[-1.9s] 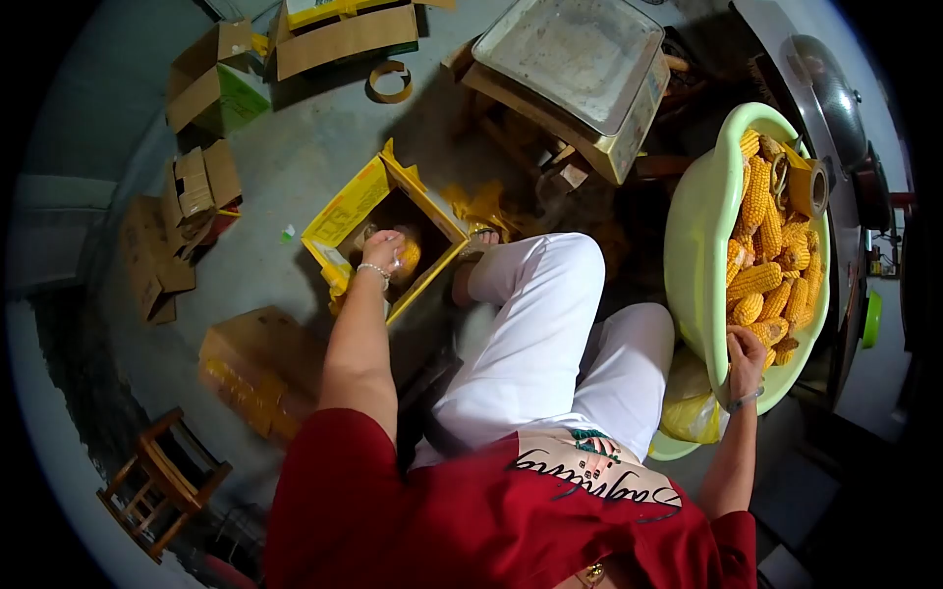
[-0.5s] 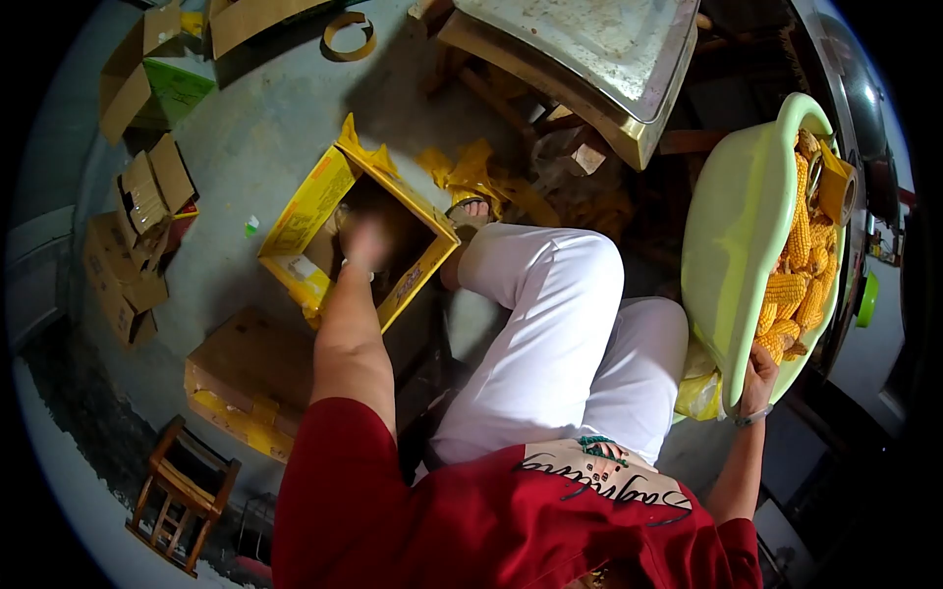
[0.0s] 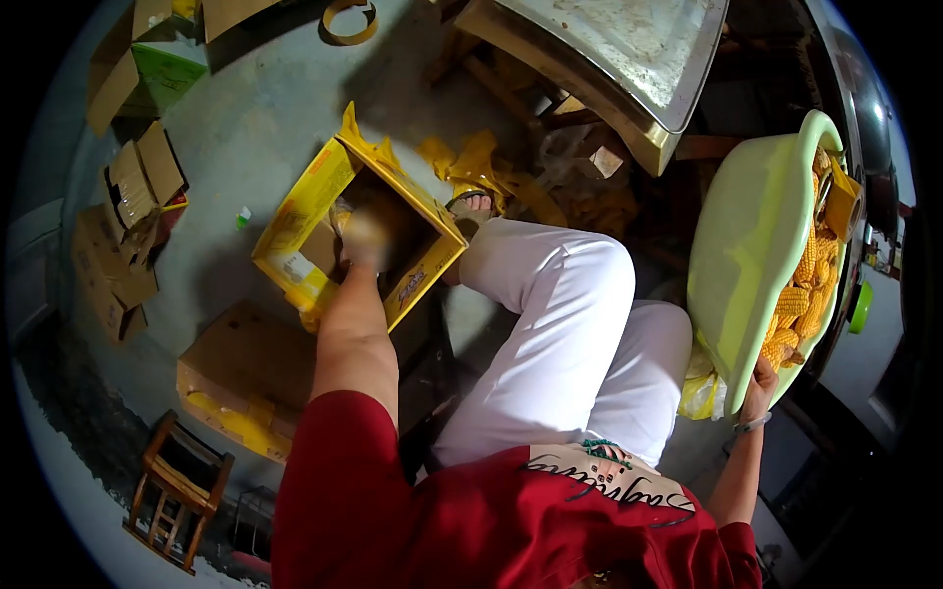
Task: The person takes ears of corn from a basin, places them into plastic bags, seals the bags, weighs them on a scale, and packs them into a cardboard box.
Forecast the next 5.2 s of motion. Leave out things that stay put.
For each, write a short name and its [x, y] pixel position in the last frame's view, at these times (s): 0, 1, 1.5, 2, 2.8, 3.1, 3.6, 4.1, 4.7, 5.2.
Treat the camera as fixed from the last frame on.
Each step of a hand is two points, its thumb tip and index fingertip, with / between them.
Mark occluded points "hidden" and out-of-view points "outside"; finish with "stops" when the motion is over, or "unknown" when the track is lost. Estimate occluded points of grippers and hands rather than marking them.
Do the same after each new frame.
yellow cardboard box: [358, 236] [358, 236] [358, 236] [358, 236] [358, 236] [362, 240] [404, 231] [403, 263] [435, 293] [435, 293]
left hand: [381, 224]/[372, 216] [391, 232]/[385, 227] [400, 247]/[392, 243] [379, 254]/[371, 252] [405, 236]/[397, 238] [432, 297]/[419, 266] [458, 266]/[458, 251] [458, 295]/[455, 283] [573, 304]/[574, 282] [665, 350]/[662, 340]
right hand: [744, 359]/[742, 352] [743, 361]/[742, 353] [743, 358]/[741, 352] [741, 357]/[738, 354] [742, 360]/[739, 355] [745, 360]/[742, 355] [744, 361]/[741, 355] [747, 364]/[743, 358] [748, 401]/[748, 394] [706, 453]/[714, 450]

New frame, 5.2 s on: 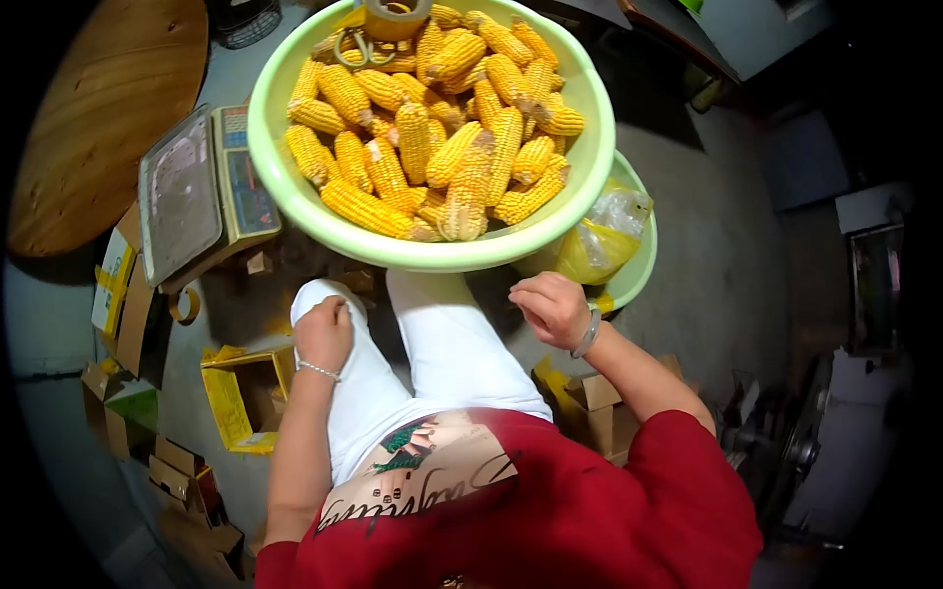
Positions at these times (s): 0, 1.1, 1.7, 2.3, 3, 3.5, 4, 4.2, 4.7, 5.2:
clear plastic bag: [622, 211] [617, 208] [652, 208] [595, 209] [426, 264] [384, 251] [399, 261] [406, 258] [427, 243] [407, 226]
left hand: [343, 307]/[342, 302] [349, 286]/[350, 283] [345, 292]/[343, 289] [442, 309]/[428, 260] [365, 248]/[373, 241] [368, 237]/[378, 238] [385, 253]/[355, 201] [366, 256]/[368, 226] [379, 259]/[375, 250] [358, 223]/[366, 216]
right hand: [529, 307]/[520, 299] [638, 213]/[639, 202] [701, 203]/[699, 198] [630, 151]/[622, 144] [488, 184]/[489, 187] [417, 260]/[402, 233] [435, 218]/[435, 213] [447, 226]/[442, 222] [426, 263]/[425, 252] [451, 223]/[447, 189]

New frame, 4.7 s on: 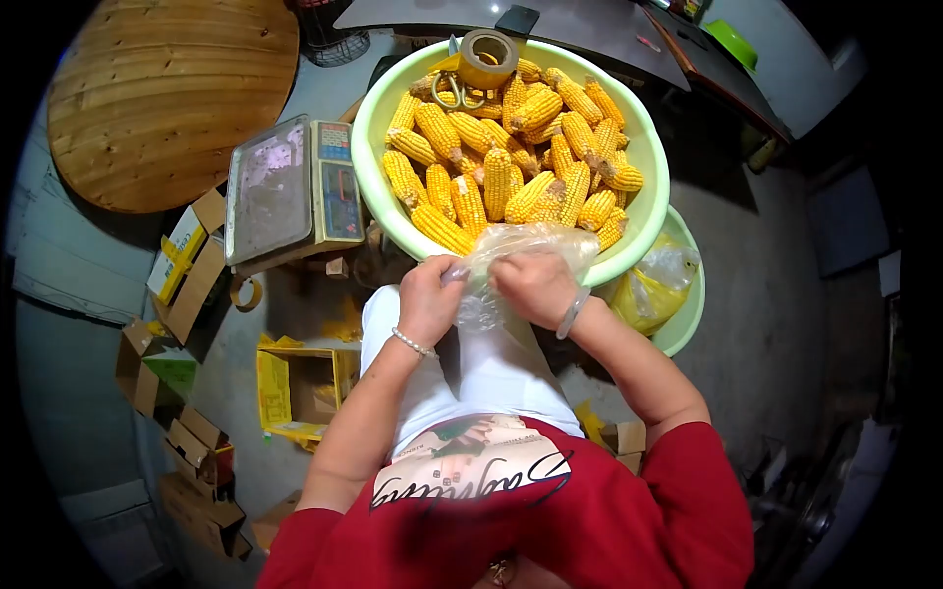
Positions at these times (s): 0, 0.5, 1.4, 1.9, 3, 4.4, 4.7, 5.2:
clear plastic bag: [508, 262] [490, 249] [535, 244] [541, 241] [536, 242] [484, 222] [491, 221] [504, 219]
ear of corn: [561, 156] [561, 156] [561, 156] [552, 153] [561, 175] [484, 230] [493, 234] [486, 215]
left hand: [460, 275]/[457, 267] [448, 242]/[455, 237] [500, 250]/[492, 249] [500, 253]/[491, 251] [491, 213]/[485, 223] [460, 213]/[456, 205] [469, 227]/[481, 217] [458, 218]/[460, 199]
right hand: [500, 283]/[500, 274] [523, 255]/[523, 226] [541, 250]/[534, 238] [523, 169]/[533, 145] [560, 199]/[535, 152] [514, 226]/[492, 221] [519, 240]/[519, 239] [572, 239]/[572, 238]

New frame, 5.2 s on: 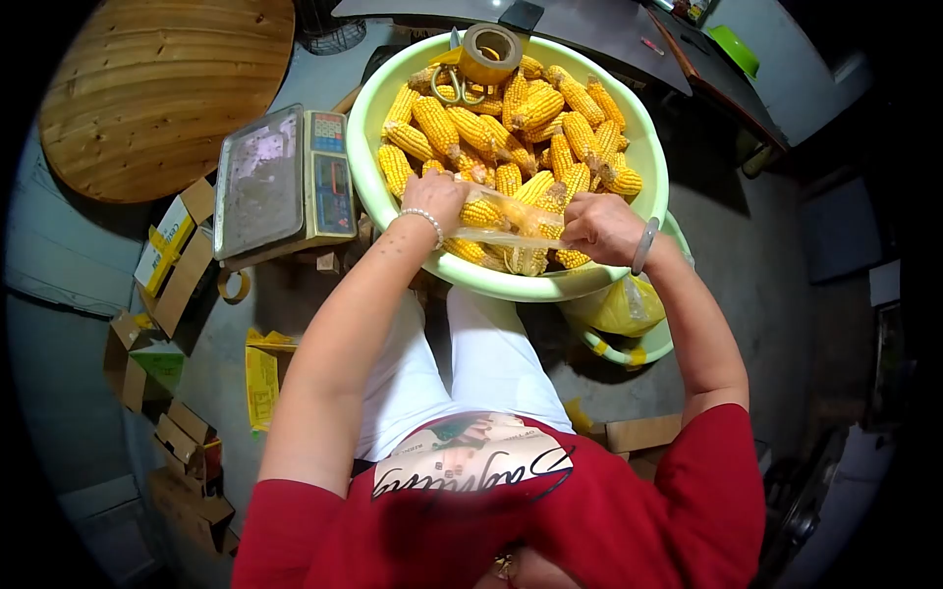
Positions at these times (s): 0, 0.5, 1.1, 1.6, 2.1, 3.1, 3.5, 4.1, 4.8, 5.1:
clear plastic bag: [504, 221] [489, 221] [509, 229] [506, 235] [507, 239] [331, 133] [257, 164] stops
ear of corn: [483, 215] [482, 221] [500, 237] [496, 251] [500, 252] [341, 165] [258, 173] [264, 166] stops
left hand: [456, 217]/[459, 198] [452, 225]/[455, 210] [498, 190]/[496, 188] [538, 197]/[518, 186] [542, 203]/[536, 200] [298, 50]/[303, 45] [229, 110]/[223, 110] [231, 152]/[231, 154] [273, 180]/[256, 181] [279, 179]/[259, 182]
right hand: [574, 245]/[573, 244] [543, 218]/[537, 213] [545, 186]/[540, 182] [532, 183]/[529, 172] [561, 194]/[548, 183] [553, 242]/[554, 240] stops

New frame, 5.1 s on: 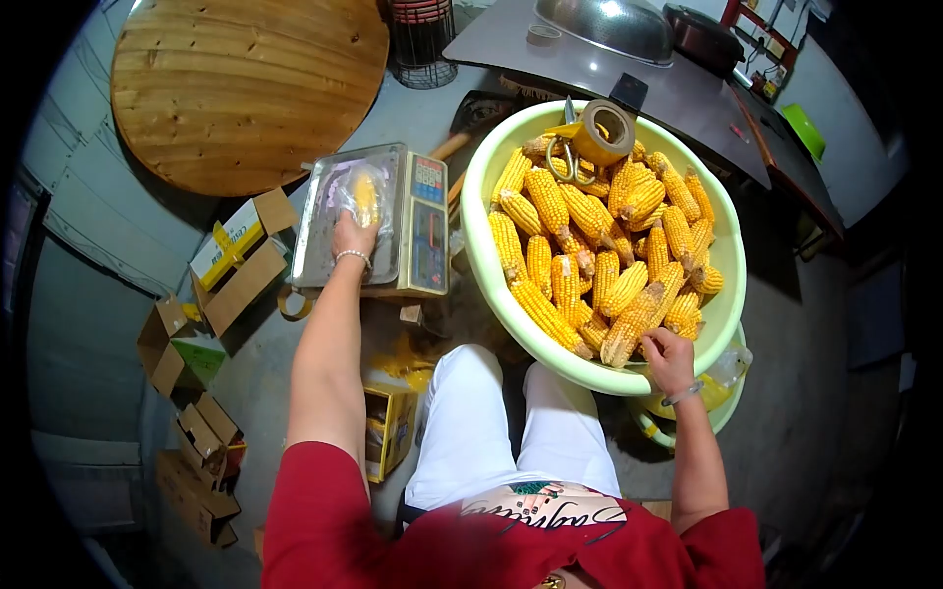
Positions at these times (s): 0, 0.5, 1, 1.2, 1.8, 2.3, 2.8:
left hand: [378, 221]/[354, 218] [351, 226]/[328, 219] [452, 359]/[455, 360] [476, 382]/[474, 381] stops

